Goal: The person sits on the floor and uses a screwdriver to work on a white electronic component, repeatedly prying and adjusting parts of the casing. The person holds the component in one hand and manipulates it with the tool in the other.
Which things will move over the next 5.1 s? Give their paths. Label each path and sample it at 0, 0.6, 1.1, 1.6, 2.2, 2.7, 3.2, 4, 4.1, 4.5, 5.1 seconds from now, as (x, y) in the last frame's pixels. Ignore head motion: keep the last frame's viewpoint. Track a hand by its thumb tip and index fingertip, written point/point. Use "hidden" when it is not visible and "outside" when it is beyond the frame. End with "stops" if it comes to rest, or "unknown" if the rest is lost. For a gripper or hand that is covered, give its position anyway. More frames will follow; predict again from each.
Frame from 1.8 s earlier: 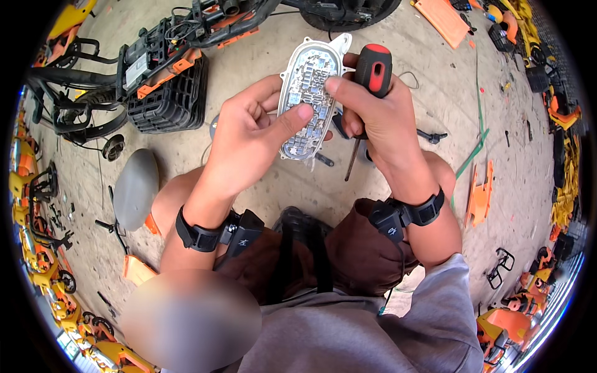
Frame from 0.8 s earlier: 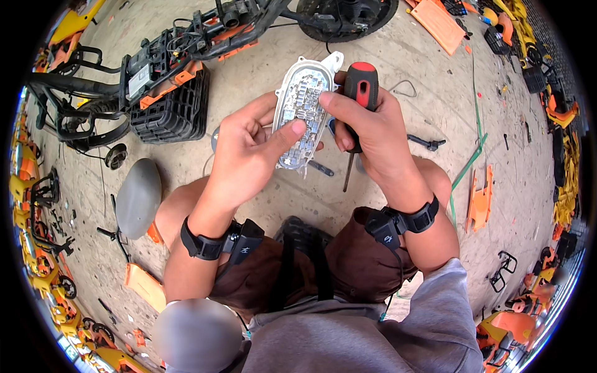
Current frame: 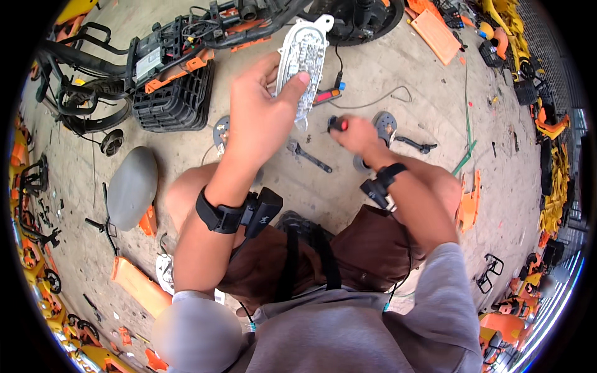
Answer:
white oval LED lamp module: (304, 67) (308, 71) (309, 72) (300, 66) (291, 67) (292, 70) (289, 73) (298, 85) stops
black and red screwdriver: (337, 124) (339, 142) (330, 143) (338, 122) (359, 103) (367, 97) (382, 94) (406, 86) stops
left hand: (304, 78)/(302, 62) (308, 79)/(304, 64) (311, 83)/(307, 69) (302, 79)/(299, 65) (293, 76)/(288, 65) (295, 78)/(289, 65) (291, 81)/(288, 72) (301, 87)/(300, 79) (301, 87)/(300, 79) stops
right hand: (332, 132)/(341, 129) (337, 148)/(343, 140) (331, 149)/(336, 139) (341, 125)/(344, 122) (374, 98)/(371, 99) (384, 92)/(380, 92) (405, 89)/(396, 89) (445, 84)/(422, 84) (444, 84)/(422, 84) (440, 85)/(420, 85) (439, 89)/(420, 86)

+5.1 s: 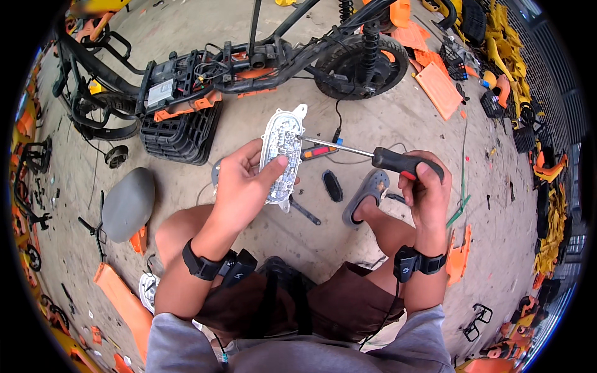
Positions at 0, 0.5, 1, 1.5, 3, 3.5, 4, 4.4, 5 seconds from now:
right hand: (421, 161)/(404, 156) (414, 171)/(404, 158) (424, 164)/(407, 154) (420, 167)/(406, 155) (433, 170)/(420, 154) (430, 179)/(415, 160) (427, 179)/(412, 160) (425, 170)/(413, 156) (414, 160)/(407, 155)

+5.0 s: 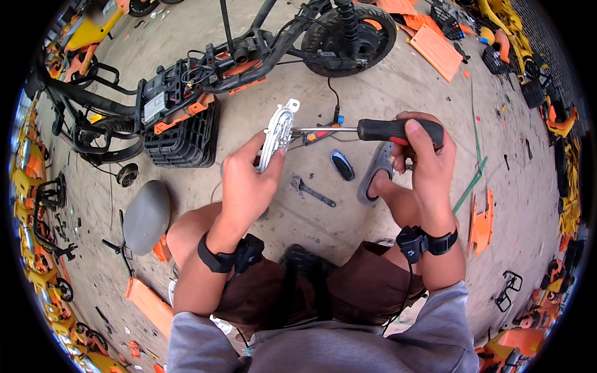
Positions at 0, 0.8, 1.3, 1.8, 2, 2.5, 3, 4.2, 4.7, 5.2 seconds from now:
white oval LED lamp module: (277, 138) (264, 140) (261, 147) (265, 147) stops
black and red screwdriver: (375, 131) (368, 122) (388, 111) (378, 100) (359, 107) (356, 111) (354, 109) (352, 113) (350, 110) (349, 109)
left hand: (280, 152)/(274, 137) (271, 143)/(270, 135) (260, 141)/(263, 135) (266, 145)/(266, 144) (275, 147)/(277, 145) stops
right hand: (407, 122)/(399, 119) (399, 143)/(438, 88) (398, 115)/(419, 78) (390, 101)/(404, 75) (405, 115)/(411, 90) (400, 125)/(412, 93) (394, 121)/(404, 95) (389, 120)/(406, 82) (391, 115)/(411, 82) (391, 116)/(413, 85)

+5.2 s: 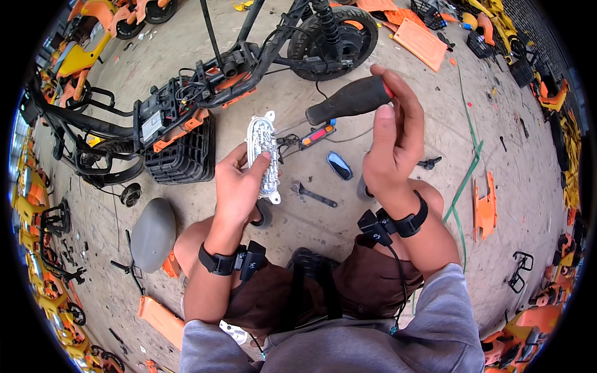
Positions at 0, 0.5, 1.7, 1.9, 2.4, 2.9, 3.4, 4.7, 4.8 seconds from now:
black and red screwdriver: (332, 107) (333, 105) (334, 106) (332, 108) (333, 112) (331, 117) (335, 120) (332, 111) (337, 113)
right hand: (372, 109)/(388, 77) (374, 109)/(384, 78) (374, 112)/(393, 85) (374, 112)/(398, 81) (370, 114)/(390, 79) (352, 126)/(381, 88) (354, 128)/(381, 94) (358, 116)/(381, 86) (363, 118)/(385, 87)

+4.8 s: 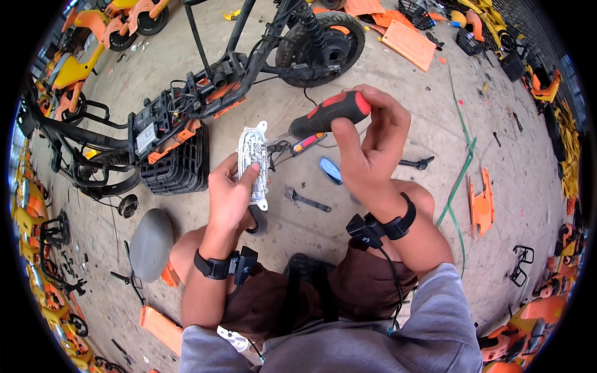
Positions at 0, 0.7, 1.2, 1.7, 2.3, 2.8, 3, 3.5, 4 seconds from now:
black and red screwdriver: (316, 119) (311, 120) (309, 121) (310, 126) (310, 122) (311, 121) (307, 119) (312, 126) (301, 129)
right hand: (342, 123)/(362, 91) (331, 128)/(353, 96) (331, 131)/(349, 97) (337, 133)/(349, 95) (334, 127)/(352, 94) (339, 126)/(353, 97) (332, 128)/(351, 95) (349, 129)/(373, 89) (342, 137)/(360, 90)

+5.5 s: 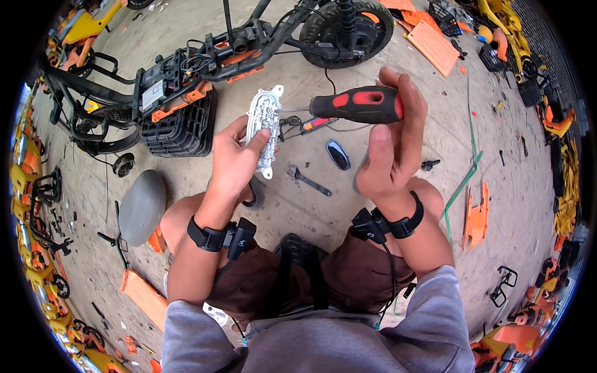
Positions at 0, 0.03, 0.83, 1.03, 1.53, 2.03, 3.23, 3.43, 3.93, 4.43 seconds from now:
white oval LED lamp module: (264, 130) (264, 129) (263, 127) (262, 126) (272, 128) (262, 125) (255, 125) (269, 125) (254, 120) (251, 117)
black and red screwdriver: (339, 105) (339, 105) (336, 105) (338, 102) (397, 88) (335, 115) (329, 174) (331, 173) (326, 172) (327, 169)
left hand: (267, 132)/(269, 123) (267, 132)/(269, 123) (267, 131)/(269, 125) (266, 130)/(268, 123) (274, 129)/(277, 122) (264, 118)/(268, 115) (256, 123)/(261, 113) (266, 126)/(271, 116) (248, 117)/(259, 113) (249, 110)/(257, 107)
right hand: (367, 123)/(388, 78) (365, 123)/(385, 79) (358, 123)/(385, 77) (358, 115)/(396, 66) (428, 92)/(475, 79) (332, 115)/(343, 77) (328, 179)/(334, 174) (329, 177)/(335, 172) (326, 178)/(330, 172) (328, 174)/(334, 167)

